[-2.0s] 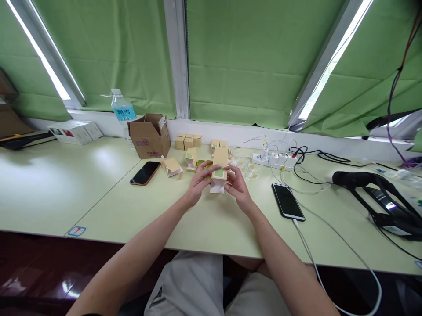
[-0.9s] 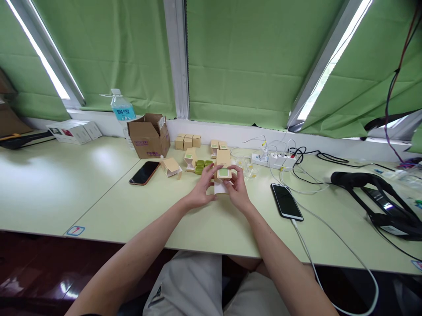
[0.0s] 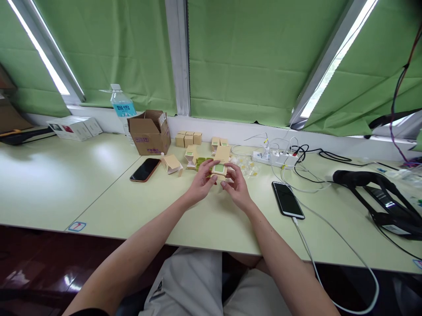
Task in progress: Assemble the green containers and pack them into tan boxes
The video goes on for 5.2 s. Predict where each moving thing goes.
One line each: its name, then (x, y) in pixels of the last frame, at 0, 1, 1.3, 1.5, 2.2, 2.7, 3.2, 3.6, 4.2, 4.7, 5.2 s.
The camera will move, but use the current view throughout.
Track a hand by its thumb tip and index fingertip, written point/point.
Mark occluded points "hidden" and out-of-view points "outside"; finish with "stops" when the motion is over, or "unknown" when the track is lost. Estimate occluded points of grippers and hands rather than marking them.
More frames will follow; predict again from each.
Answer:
tan box with green label: (221, 162) (218, 162) (204, 164) (193, 175) (207, 196) stops
green container: hidden hidden hidden (208, 174) (208, 174) (208, 174) (208, 169) (211, 168) (218, 173) stops
left hand: (217, 175)/(219, 162) (213, 171)/(210, 155) (207, 176)/(204, 160) (192, 184)/(193, 168) (196, 177)/(203, 170) (212, 177)/(202, 170) (208, 175)/(208, 166) (211, 175)/(214, 163) (218, 178)/(223, 167) (219, 180)/(222, 168) (222, 180)/(223, 168)
right hand: (219, 181)/(224, 166) (221, 178)/(221, 169) (227, 175)/(226, 167) (230, 175)/(227, 174) (222, 176)/(219, 177) (219, 172)/(222, 176) (230, 167)/(231, 169) (225, 172)/(224, 170) (226, 173)/(221, 172) (225, 173)/(220, 175) (225, 173)/(218, 172)

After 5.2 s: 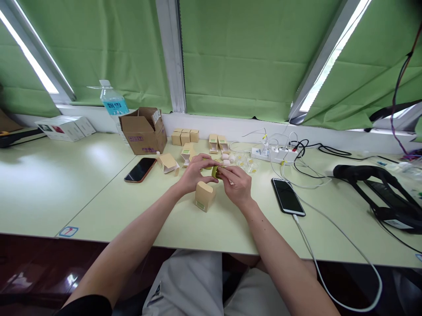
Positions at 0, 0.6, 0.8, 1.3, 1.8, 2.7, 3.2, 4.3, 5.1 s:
green container: (216, 171) (215, 168) (215, 168) (215, 167) (213, 166) (207, 160) (213, 166) (217, 169) (212, 167)
pale pink egg-shaped insert: hidden hidden hidden hidden (227, 175) (228, 172) (224, 167) (224, 168) (216, 169)
left hand: (219, 179)/(220, 166) (219, 177)/(217, 163) (218, 176)/(217, 162) (216, 176)/(217, 162) (216, 174)/(215, 160) (209, 166)/(208, 153) (216, 172)/(218, 160) (221, 176)/(222, 164) (221, 175)/(223, 159)
right hand: (222, 171)/(215, 170) (221, 175)/(213, 169) (221, 174)/(214, 169) (219, 175)/(210, 172) (227, 170)/(221, 166) (231, 177)/(230, 172) (221, 168)/(220, 164) (219, 167)/(218, 166) (220, 174)/(215, 167)

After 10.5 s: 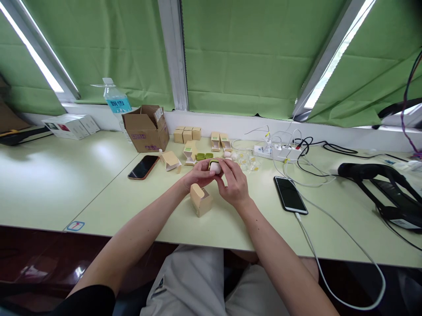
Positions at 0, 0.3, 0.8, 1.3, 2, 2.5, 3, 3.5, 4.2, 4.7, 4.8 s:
tan box with green label: (200, 200) (200, 200) (200, 200) (200, 200) (200, 200) (200, 200) (200, 200) (204, 196) (211, 180) stops
green container: (213, 165) (209, 164) (205, 158) (209, 156) (220, 169) (222, 170) (225, 167) (230, 164) (231, 163) (234, 160) (230, 161)
pale pink egg-shaped insert: (215, 169) (214, 165) (210, 158) (215, 156) (225, 168) hidden hidden hidden (226, 165) (229, 162) (226, 165)
clear plastic cover: hidden hidden (243, 170) (244, 162) (228, 169) (228, 171) (229, 171) (227, 166) (225, 165) (227, 164) (223, 166)
left hand: (216, 173)/(224, 164) (212, 171)/(220, 159) (205, 157)/(210, 149) (212, 163)/(211, 148) (220, 177)/(224, 160) (220, 175)/(220, 166) (208, 160)/(209, 152) (202, 208)/(196, 182) (204, 179)/(202, 162) (206, 180)/(208, 173) (206, 180)/(207, 173)
right hand: (216, 174)/(216, 158) (225, 169)/(232, 152) (242, 173)/(243, 170) (241, 164)/(246, 157) (226, 170)/(228, 160) (226, 171)/(227, 161) (229, 168)/(230, 158) (229, 169)/(232, 158) (229, 168)/(233, 158) (230, 164)/(234, 158) (226, 167)/(230, 158)

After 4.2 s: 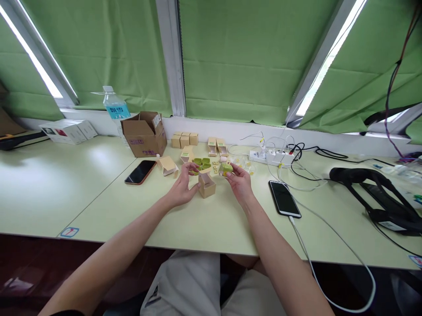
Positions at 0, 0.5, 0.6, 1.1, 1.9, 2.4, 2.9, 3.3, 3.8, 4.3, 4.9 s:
green container: (227, 168) (229, 165) (225, 166) (204, 177) (210, 182) (211, 184) (210, 187) (210, 186) (210, 186) hidden hidden
small gold ring fitting: hidden hidden hidden (206, 174) (211, 180) (211, 183) (210, 184) hidden hidden hidden hidden
clear plastic cover: (221, 170) (223, 169) (220, 171) (203, 184) hidden hidden hidden hidden hidden hidden hidden
left hand: (200, 184)/(199, 167) (203, 185)/(204, 178) (203, 185)/(203, 178) (201, 184)/(205, 184) (201, 182)/(207, 174) (201, 182)/(208, 174) (201, 181)/(208, 173) (201, 181)/(207, 173) (208, 181)/(206, 173) (208, 182)/(209, 179) (207, 183)/(208, 182)
right hand: (225, 173)/(229, 163) (226, 169)/(230, 163) (221, 172)/(226, 163) (200, 190)/(207, 171) (214, 191)/(209, 177) (213, 191)/(211, 180) (211, 194)/(210, 183) (214, 189)/(212, 175) (214, 180)/(218, 172) (213, 184)/(215, 179) (213, 185)/(216, 184)

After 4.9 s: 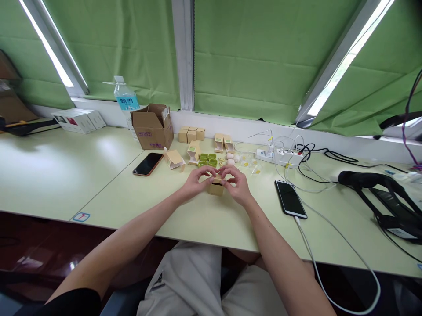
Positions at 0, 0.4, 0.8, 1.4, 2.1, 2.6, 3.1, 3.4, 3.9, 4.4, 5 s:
tan box with green label: (216, 185) (216, 185) (217, 184) (216, 183) (204, 136) hidden hidden hidden hidden hidden (202, 134)
tan box with green label: (218, 143) (218, 143) (218, 143) (218, 143) (218, 143) (218, 143) (218, 143) (218, 143) (218, 143) (219, 131) (221, 167)
left hand: (215, 178)/(215, 177) (216, 182)/(214, 183) (214, 181)/(214, 186) (215, 187)/(216, 173) (208, 137)/(201, 134) (212, 144)/(209, 139) (213, 151)/(209, 149) (213, 150)/(208, 146) (222, 148)/(215, 147) (216, 136)/(214, 141) (211, 176)/(206, 184)
right hand: (220, 180)/(223, 180) (219, 180)/(220, 182) (223, 176)/(222, 186) (231, 176)/(227, 178) (226, 177)/(223, 180) (224, 178)/(220, 181) (224, 178)/(220, 181) (224, 178)/(220, 181) (224, 178)/(220, 181) (227, 176)/(223, 178) (222, 170)/(227, 167)

